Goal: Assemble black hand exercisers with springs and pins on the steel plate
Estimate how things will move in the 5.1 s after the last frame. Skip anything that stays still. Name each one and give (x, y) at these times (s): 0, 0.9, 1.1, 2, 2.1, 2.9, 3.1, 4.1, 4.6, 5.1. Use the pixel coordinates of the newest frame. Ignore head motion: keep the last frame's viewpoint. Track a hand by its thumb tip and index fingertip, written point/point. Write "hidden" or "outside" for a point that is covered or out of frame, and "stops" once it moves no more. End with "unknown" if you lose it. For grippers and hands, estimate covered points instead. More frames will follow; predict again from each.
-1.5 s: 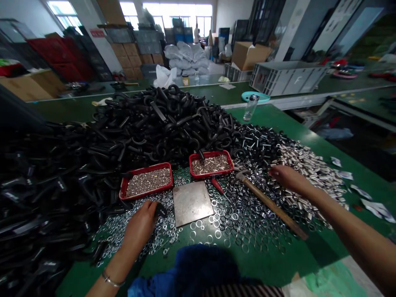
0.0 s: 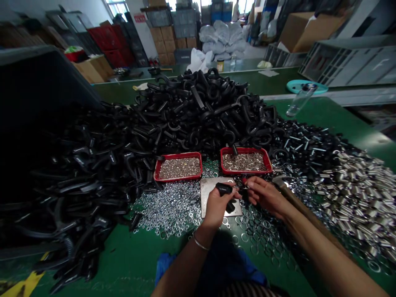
black plastic exerciser handle: (225, 191) (228, 195) (228, 197) (239, 210) (241, 212) (214, 194) (219, 198) (203, 210) (210, 202) (220, 204)
steel coil spring: (245, 188) (244, 195) (243, 195) (245, 194) (244, 196) (205, 185) (209, 187) (192, 191) (198, 190) (209, 192)
small metal ring: hidden (228, 184) (228, 184) (228, 184) (228, 184) hidden hidden (214, 187) (216, 197) hidden
left hand: (236, 188)/(234, 184) (239, 197)/(239, 193) (240, 200)/(240, 196) unknown
right hand: (249, 182)/(248, 184) (246, 191)/(243, 192) (246, 193)/(242, 194) (241, 195)/(241, 191) (244, 195)/(242, 192) (231, 194)/(228, 193) (229, 198)/(227, 198) (220, 187)/(219, 187) (220, 195)/(218, 191) (226, 206)/(220, 198)

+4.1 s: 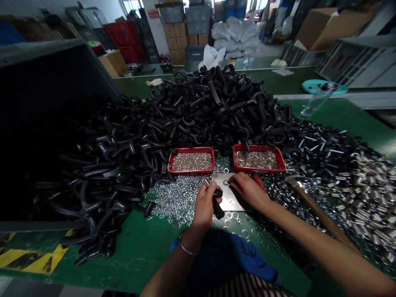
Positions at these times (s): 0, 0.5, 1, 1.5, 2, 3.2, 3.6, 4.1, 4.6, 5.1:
black plastic exerciser handle: (217, 202) (223, 195) (232, 197) (240, 197) (235, 203) (235, 196) (235, 199) (239, 206) (234, 202) (234, 203)
steel coil spring: (207, 183) (213, 182) (223, 185) (229, 175) (223, 181) (232, 183) (228, 183) (236, 191) (229, 182) (228, 188)
small metal ring: (226, 182) (230, 190) hidden hidden hidden hidden hidden hidden hidden hidden
black-knobbed adjusting screw: hidden hidden hidden hidden hidden (244, 193) (241, 195) (247, 203) (243, 196) (239, 200)
left hand: (215, 182)/(216, 187) (220, 182)/(222, 183) (231, 185)/(232, 186) (240, 176)/(239, 180) (232, 181)/(232, 186) (240, 185)/(239, 189) (237, 185)/(238, 190) (243, 192)/(243, 196) (235, 184)/(236, 188) (235, 189)/(235, 192)
right hand: (231, 183)/(230, 183) (234, 189)/(232, 186) (240, 200)/(234, 191) (289, 179)/(282, 172) unknown

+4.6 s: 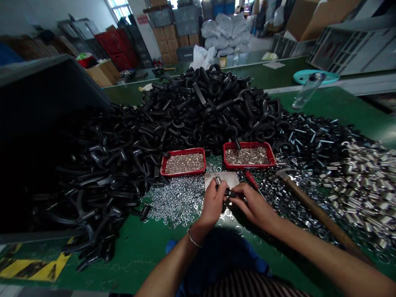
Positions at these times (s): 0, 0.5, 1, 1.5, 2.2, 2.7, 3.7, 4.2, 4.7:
black plastic exerciser handle: (225, 200) (224, 200) (222, 194) (221, 189) (221, 189) (224, 191) (222, 190) (228, 198) (242, 187)
wooden-handled hammer: (319, 213) (319, 213) (319, 213) (312, 199) (324, 193) (290, 206) (276, 194) (272, 201) (272, 201)
steel coil spring: (218, 181) (216, 186) (232, 183) (232, 184) (232, 184) (232, 184) (237, 194) (240, 200) (252, 185)
left hand: (223, 182)/(224, 185) (222, 187)/(224, 190) (233, 187)/(230, 184) (236, 155)/(237, 158) (215, 176)/(215, 175) (226, 181)/(226, 183) (228, 202)/(225, 172) (234, 209)/(225, 184) (181, 147)/(182, 139)
right hand: (232, 197)/(233, 194) (229, 198)/(229, 206) (242, 203)/(240, 202) (294, 195)/(292, 191) (299, 185)/(306, 190) (270, 196)/(265, 191) (257, 195)/(251, 184) (244, 196)/(238, 186) (249, 191)/(247, 184)

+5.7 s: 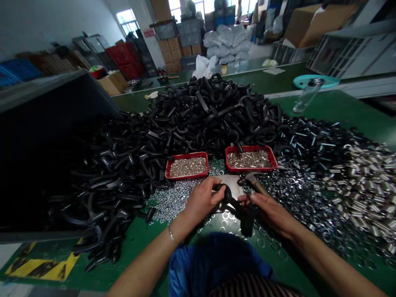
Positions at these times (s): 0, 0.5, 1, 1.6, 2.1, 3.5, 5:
black plastic exerciser handle: (246, 221) (245, 222) (246, 215) (247, 216) (226, 197) (228, 204) (234, 202)
black hooked exerciser handle: (228, 196) (226, 191) (228, 200) (235, 200) (233, 203) (241, 182) (232, 185)
wooden-handled hammer: (269, 200) (269, 200) (269, 200) (269, 200) (269, 200) (269, 200) (283, 209)
steel coil spring: (245, 200) (245, 194) (241, 183) (238, 192) hidden hidden hidden
left hand: (223, 187)/(220, 184) (219, 174)/(225, 174) (233, 187)/(234, 194) (238, 198)/(234, 194) (240, 204)/(228, 188) (229, 182)/(229, 183) (230, 204)/(232, 191)
right hand: (251, 197)/(244, 202) (248, 191)/(240, 202) (242, 189)/(243, 194) (241, 194)/(245, 201) (229, 190)/(232, 191) (254, 175)/(251, 175) (257, 191)/(264, 189)

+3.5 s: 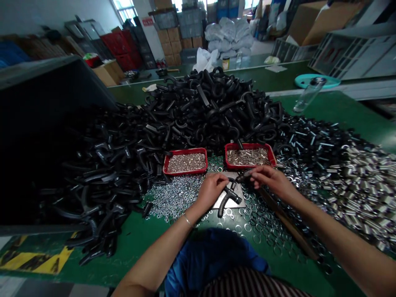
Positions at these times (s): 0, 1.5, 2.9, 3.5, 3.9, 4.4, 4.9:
black plastic exerciser handle: (226, 200) (233, 198) (218, 189) (217, 196) stops
black hooked exerciser handle: (240, 178) (230, 181) (229, 191) (228, 191) (229, 193) stops
wooden-handled hammer: (282, 216) (282, 206) (300, 189) (292, 197) (309, 202) stops
red-handled awl: hidden hidden (255, 180) (246, 174) (239, 169) (236, 169) (234, 162)
left hand: (228, 178)/(228, 179) (228, 200)/(230, 188) (220, 194)/(219, 182) (221, 199)/(218, 182) (224, 195)/(221, 180) stops
right hand: (253, 172)/(250, 172) (255, 187)/(262, 186) (272, 179)/(274, 180) (257, 175)/(260, 169) (232, 169)/(234, 171) (230, 169)/(232, 171) (229, 162)/(226, 169)

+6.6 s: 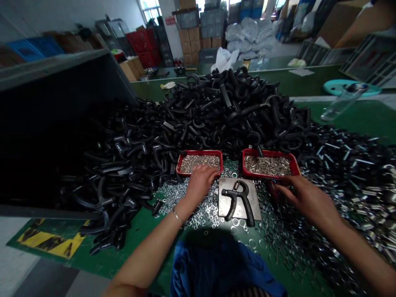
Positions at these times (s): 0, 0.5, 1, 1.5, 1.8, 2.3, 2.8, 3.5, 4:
black hooked exerciser handle: (246, 200) (246, 200) (246, 200) (251, 210) (252, 209) (250, 205) stops
wooden-handled hammer: (346, 227) (346, 227) (346, 227) (346, 227) (346, 227) (346, 227) (362, 236) (287, 219) (296, 222)
left hand: (218, 174)/(219, 171) (199, 163)/(198, 164) (227, 187)/(227, 187) (238, 194)/(236, 194) (238, 194)/(235, 195) (242, 200)/(240, 198) (204, 163)/(204, 164) (201, 161)/(203, 161) (220, 167)/(219, 165)
right hand: (277, 188)/(280, 183) (210, 164)/(211, 165) (227, 166)/(228, 167) (243, 196)/(243, 196) (241, 195)/(242, 196) (262, 200)/(255, 193) (335, 221)/(348, 229) (264, 210)/(263, 210) (273, 209)/(270, 212)

